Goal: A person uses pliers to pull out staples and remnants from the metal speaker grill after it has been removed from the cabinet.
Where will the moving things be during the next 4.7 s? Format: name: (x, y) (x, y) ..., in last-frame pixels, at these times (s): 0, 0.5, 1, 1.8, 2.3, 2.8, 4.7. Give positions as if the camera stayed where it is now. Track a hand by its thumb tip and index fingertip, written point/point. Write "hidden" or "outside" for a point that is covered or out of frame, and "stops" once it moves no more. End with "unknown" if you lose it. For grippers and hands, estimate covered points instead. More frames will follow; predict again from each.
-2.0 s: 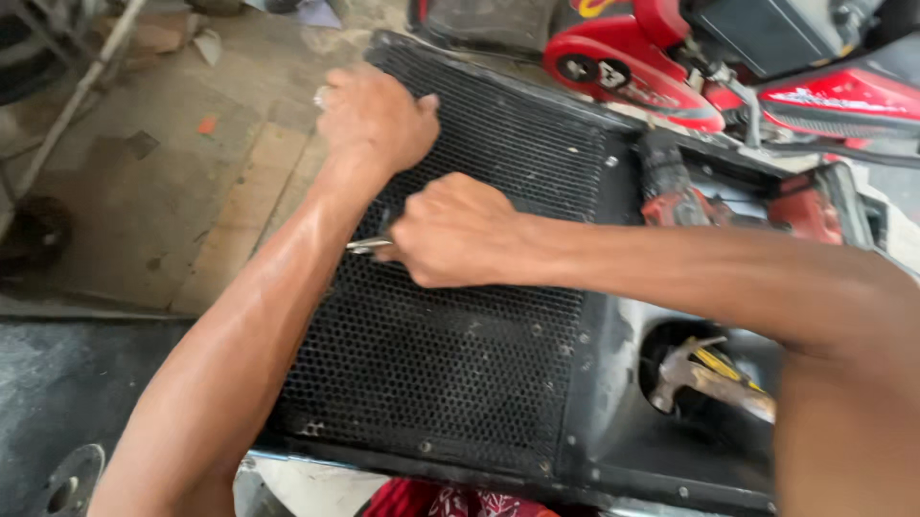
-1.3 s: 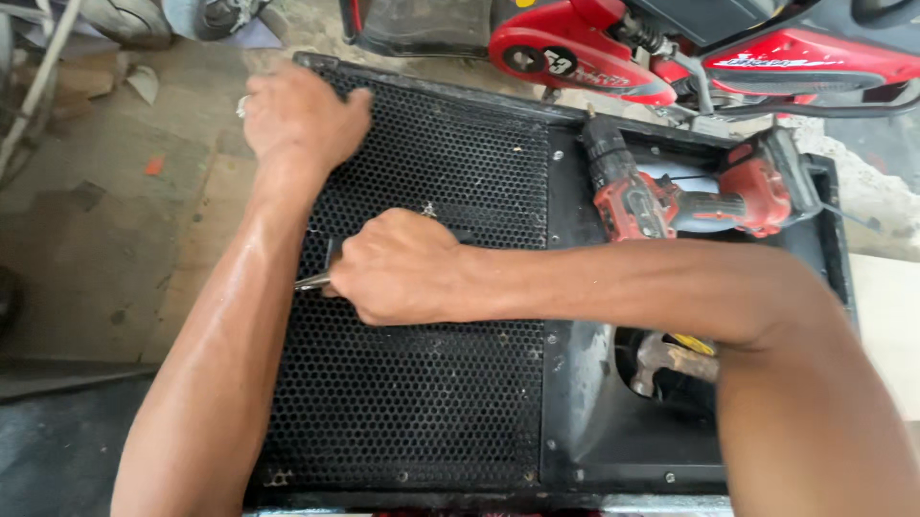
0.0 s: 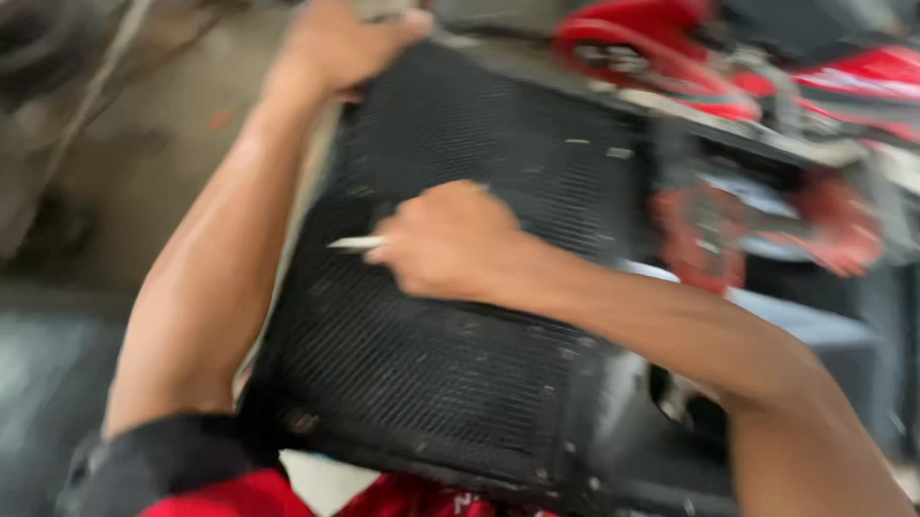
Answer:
teal-handled needle-nose pliers: (365, 243) (385, 238) (390, 240) (393, 236) (399, 231) (520, 270) hidden
black perforated metal speaker grille: (453, 302) (456, 297) (462, 292) (464, 287) (468, 277) (436, 263) (436, 263)
left hand: (428, 39)/(370, 66) (357, 227)/(330, 240) (400, 180)/(375, 183) (377, 193)/(357, 182) (384, 192)/(369, 197) (135, 260)/(151, 255) (283, 478)/(231, 410)
right hand: (387, 275)/(410, 280) (385, 260)/(420, 246) (387, 259)/(429, 245) (389, 255)/(403, 239) (398, 253)/(420, 236) (537, 295)/(509, 276) unknown

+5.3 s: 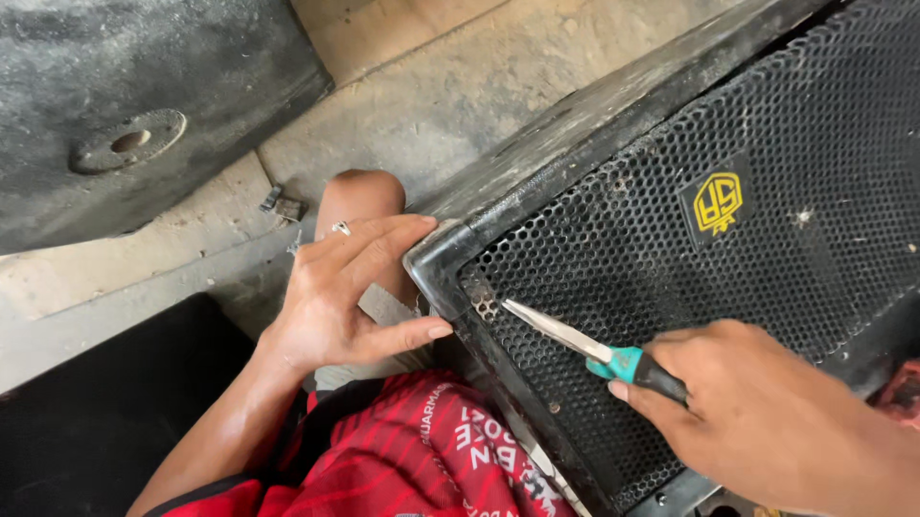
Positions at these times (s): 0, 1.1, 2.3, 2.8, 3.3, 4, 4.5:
teal-handled needle-nose pliers: (611, 359) (643, 372) (698, 309) stops
red cordless drill: hidden hidden outside (914, 445) (421, 506) (268, 404) (274, 402)
left hand: (452, 338)/(432, 240) (487, 331)/(481, 243) (347, 261)/(353, 230) (322, 302)/(406, 226) (461, 503)/(442, 468) (381, 388)/(424, 318) (392, 376)/(431, 306)
right hand: (623, 398)/(684, 423) (652, 447)/(666, 395) outside (881, 454)/(904, 412) outside/(470, 503) (269, 436)/(330, 376) (282, 427)/(332, 374)

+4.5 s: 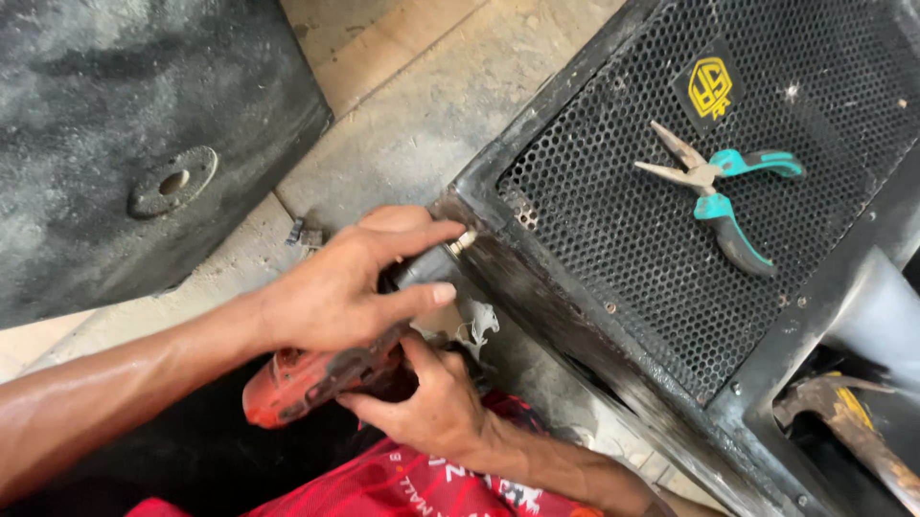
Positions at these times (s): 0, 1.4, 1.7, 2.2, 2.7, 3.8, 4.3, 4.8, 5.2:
red cordless drill: (338, 366) (338, 368) (310, 375) (306, 359) (312, 366) (329, 361) (379, 381) (409, 394) (423, 392)
left hand: (447, 300)/(467, 242) (447, 295)/(462, 239) (465, 315)/(456, 234) (462, 300)/(461, 247) (462, 252)/(418, 246) (485, 276)/(507, 152) (476, 245)/(525, 146) (473, 232)/(523, 151) (472, 231)/(518, 152)
right hand: (347, 404)/(383, 349) (346, 405)/(379, 357) (319, 414)/(354, 359) (313, 402)/(346, 352) (318, 393)/(354, 347) (334, 386)/(371, 330) (405, 424)/(401, 354) (449, 422)/(428, 373) (461, 425)/(456, 359)

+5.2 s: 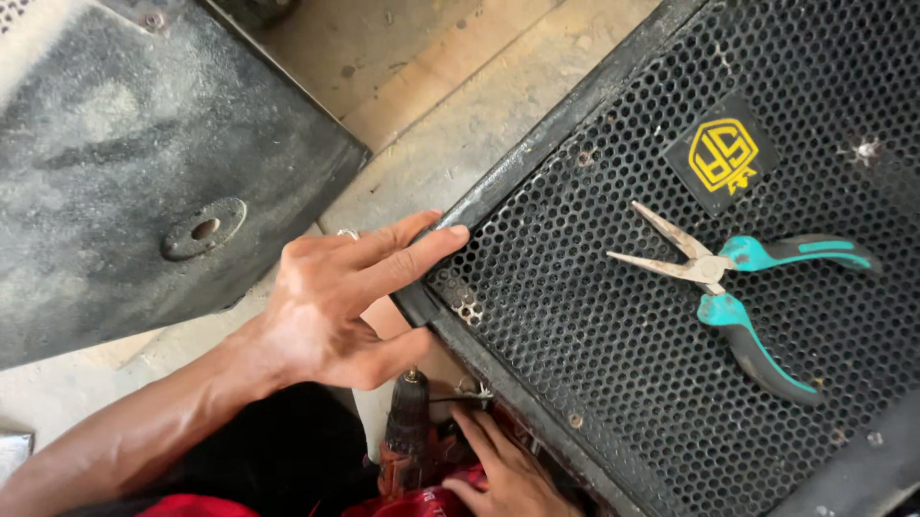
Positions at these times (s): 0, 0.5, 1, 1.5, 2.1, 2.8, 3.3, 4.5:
teal-handled needle-nose pliers: (726, 277) (726, 277) (726, 277) (726, 277) (742, 308) (574, 360) (582, 372) (585, 377)
left hand: (409, 330)/(455, 249) (396, 356)/(413, 228) (425, 348)/(429, 244) (428, 337)/(425, 248) (427, 334)/(430, 249) (420, 327)/(424, 242) (419, 336)/(429, 245) (429, 329)/(418, 255)

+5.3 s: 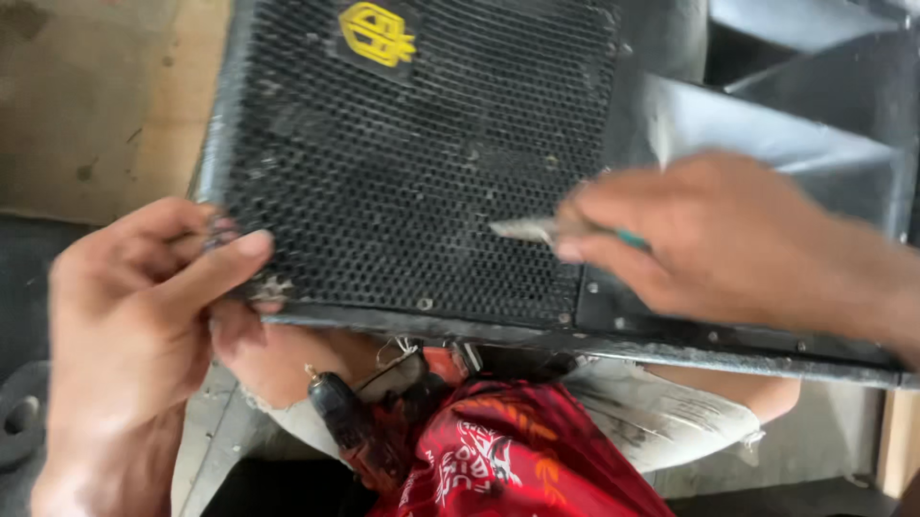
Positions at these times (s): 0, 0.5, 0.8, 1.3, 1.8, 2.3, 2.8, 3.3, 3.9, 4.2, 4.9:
teal-handled needle-nose pliers: (575, 233) (655, 293) (603, 253) (477, 231) (434, 198) (330, 191) (322, 204) (316, 216) (304, 251) (302, 259) (728, 242)
black perforated metal speaker grille: (424, 115) (390, 131) (381, 124) (432, 112) (438, 87) (440, 68) (436, 69) (422, 73) (435, 64) (425, 88) (421, 100)
left hand: (266, 245)/(243, 259) (130, 275)/(176, 269) (172, 276)/(179, 292) (310, 321)/(261, 255) (301, 325)/(193, 228) (299, 322)/(223, 220) (296, 321)/(229, 231) (259, 320)/(106, 194) (277, 296)/(179, 187) (286, 286)/(182, 210) (307, 291)/(316, 251)
right hand: (564, 256)/(569, 241) (614, 319)/(617, 271) (549, 370)/(600, 243) (446, 338)/(481, 216) (433, 320)/(449, 169) (352, 329)/(335, 147) (350, 329)/(321, 160) (349, 324)/(336, 208) (346, 305)/(335, 253) (332, 316)/(334, 261) (676, 268)/(674, 221)

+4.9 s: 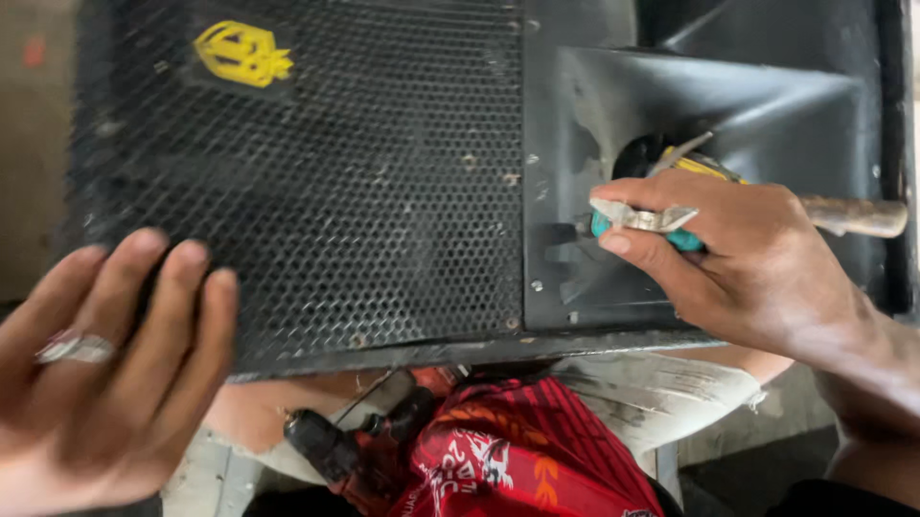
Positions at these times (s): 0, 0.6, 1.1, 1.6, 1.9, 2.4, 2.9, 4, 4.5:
teal-handled needle-nose pliers: (644, 221) (681, 247) (623, 249) (609, 257) (610, 285) (615, 264) (627, 274) (610, 38) (682, 68)
black perforated metal speaker grille: (316, 115) (349, 116) (339, 113) (331, 111) (352, 118) (350, 114) (347, 102) (317, 99) (337, 104)
left hand: (211, 340)/(221, 294) (308, 336)/(329, 296) unknown
right hand: (610, 251)/(602, 202) (651, 263)/(657, 223) (627, 267)/(617, 229) (616, 292)/(601, 245) (639, 324)/(594, 296) (654, 312)/(600, 278) (616, 320)/(583, 277) (588, 66)/(601, 54) (671, 108)/(690, 99)

